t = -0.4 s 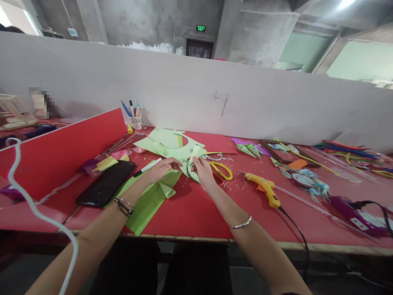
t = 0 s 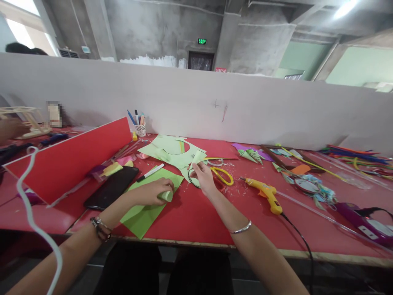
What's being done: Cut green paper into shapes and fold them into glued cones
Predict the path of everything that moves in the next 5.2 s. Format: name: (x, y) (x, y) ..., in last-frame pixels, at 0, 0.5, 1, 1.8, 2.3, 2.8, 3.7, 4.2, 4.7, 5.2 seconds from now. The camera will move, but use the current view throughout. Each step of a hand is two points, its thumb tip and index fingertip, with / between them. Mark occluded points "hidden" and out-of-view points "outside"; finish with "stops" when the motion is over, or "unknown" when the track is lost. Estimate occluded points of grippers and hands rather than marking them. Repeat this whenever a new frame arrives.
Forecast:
light green paper sector with black stripes: (193, 173) (190, 174) (190, 172) (189, 172) (184, 180) (190, 183) (194, 213) (194, 212) (198, 217) (202, 215)
small folded light green paper cone: (166, 196) (177, 166) (166, 158) (148, 166) stops
left hand: (165, 202)/(173, 200) (183, 172)/(180, 161) (174, 160)/(168, 152) (169, 187)/(168, 164) (174, 177)/(166, 188) (176, 178)/(176, 186) (192, 236)/(197, 214) (188, 222)/(186, 225) (187, 241)/(197, 208) (201, 247)/(204, 221)
right hand: (193, 163)/(192, 166) (180, 176)/(182, 179) (182, 181)/(180, 178) (198, 163)/(196, 168) (197, 176)/(192, 163) (210, 194)/(199, 187) (208, 223)/(203, 224) (200, 215)/(203, 219) (215, 220)/(209, 226) (215, 224)/(206, 213)

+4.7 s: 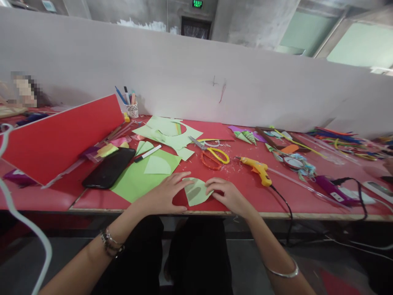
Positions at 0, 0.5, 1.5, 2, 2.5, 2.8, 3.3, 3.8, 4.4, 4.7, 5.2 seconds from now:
left hand: (187, 210)/(195, 183) (200, 215)/(202, 194) (186, 203)/(190, 201) (191, 196)/(187, 199) (189, 191)/(182, 197) (187, 188)/(185, 193) (197, 219)/(203, 199) (198, 225)/(203, 196) (198, 194)/(193, 191) (198, 190)/(191, 191) (195, 189)/(189, 190)
right hand: (212, 193)/(207, 197) (213, 196)/(204, 187) (208, 199)/(202, 199) (207, 199)/(206, 203) (207, 197)/(206, 200) (205, 196)/(206, 200) (206, 195)/(205, 198) (205, 194)/(206, 198) (208, 197)/(207, 198) (209, 196)/(207, 198) (213, 197)/(211, 197)

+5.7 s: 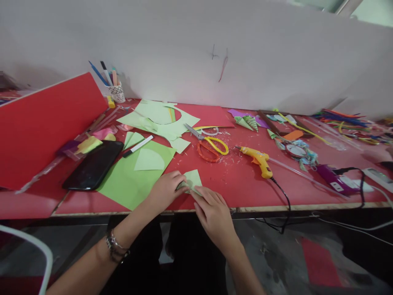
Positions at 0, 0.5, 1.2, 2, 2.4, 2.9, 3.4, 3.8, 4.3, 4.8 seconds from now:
light green paper sector with black stripes: (192, 182) (196, 184) (194, 190) (191, 190) (191, 188) stops
left hand: (190, 186)/(186, 184) (179, 193)/(189, 186) (186, 189)/(195, 184) (185, 193)/(197, 182) (183, 190)/(192, 189) (188, 190)/(189, 193) (191, 196)/(185, 197) (188, 198)/(182, 197) (183, 200)/(181, 197) (183, 200)/(194, 196)
right hand: (198, 204)/(189, 193) (193, 207)/(189, 194) (198, 212)/(194, 198) (198, 197)/(194, 199) (195, 191)/(199, 195) (196, 188)/(202, 193) (196, 188)/(200, 191) (201, 187)/(205, 193) (204, 186)/(207, 194) (206, 187)/(206, 191)

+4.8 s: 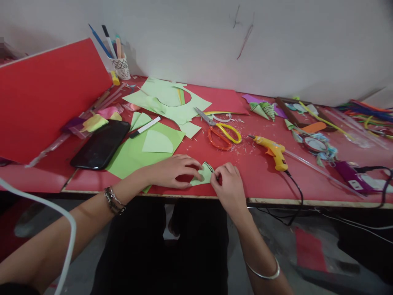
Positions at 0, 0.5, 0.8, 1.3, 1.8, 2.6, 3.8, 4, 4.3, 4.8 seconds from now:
left hand: (192, 185)/(203, 183) (189, 185)/(203, 180) (190, 186)/(204, 180) (190, 186)/(206, 176) (190, 190)/(204, 173) (180, 213)/(202, 189) (184, 217)/(203, 192) (186, 218)/(204, 190) (184, 221)/(206, 194) (183, 222)/(205, 195)
right hand: (215, 174)/(216, 179) (203, 193)/(192, 186) (202, 195)/(194, 185) (224, 190)/(216, 181) (217, 185)/(208, 166) (211, 183)/(207, 183) (204, 172)/(206, 174) (202, 171)/(204, 172) stops

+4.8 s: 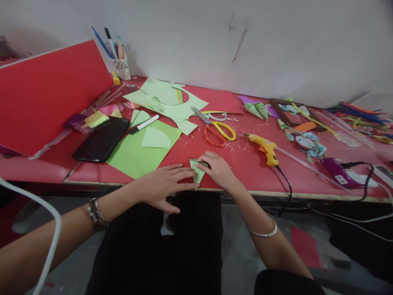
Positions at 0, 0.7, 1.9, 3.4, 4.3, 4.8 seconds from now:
light green paper sector with black stripes: (197, 171) (197, 166) (198, 167) (199, 167) (196, 163) (199, 164)
left hand: (179, 212)/(199, 187) (180, 205)/(198, 181) (176, 209)/(199, 185) (193, 191)/(195, 170) (189, 209)/(203, 180) (196, 184)/(202, 169)
right hand: (196, 165)/(199, 165) (204, 161)/(206, 162) (201, 176)/(199, 157) (213, 168)/(199, 165) (265, 164)/(272, 161) (267, 157)/(273, 149)

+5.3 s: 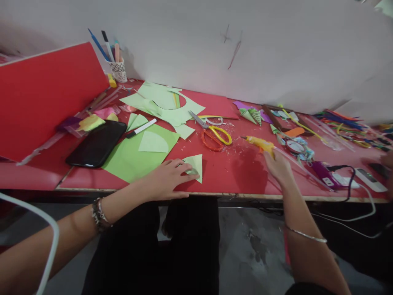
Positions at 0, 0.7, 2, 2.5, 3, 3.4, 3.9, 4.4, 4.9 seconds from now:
yellow hot glue gun: (265, 147) (230, 158) (227, 158) (227, 156) (228, 157) (229, 155) (224, 156) (227, 154) (230, 150)
right hand: (263, 151)/(264, 152) (229, 176)/(238, 158) (231, 172)/(234, 156) (233, 171)/(237, 155) (232, 172)/(238, 154) (232, 172)/(239, 154) (232, 170)/(235, 155) (234, 166)/(236, 152) (238, 162)/(239, 149)

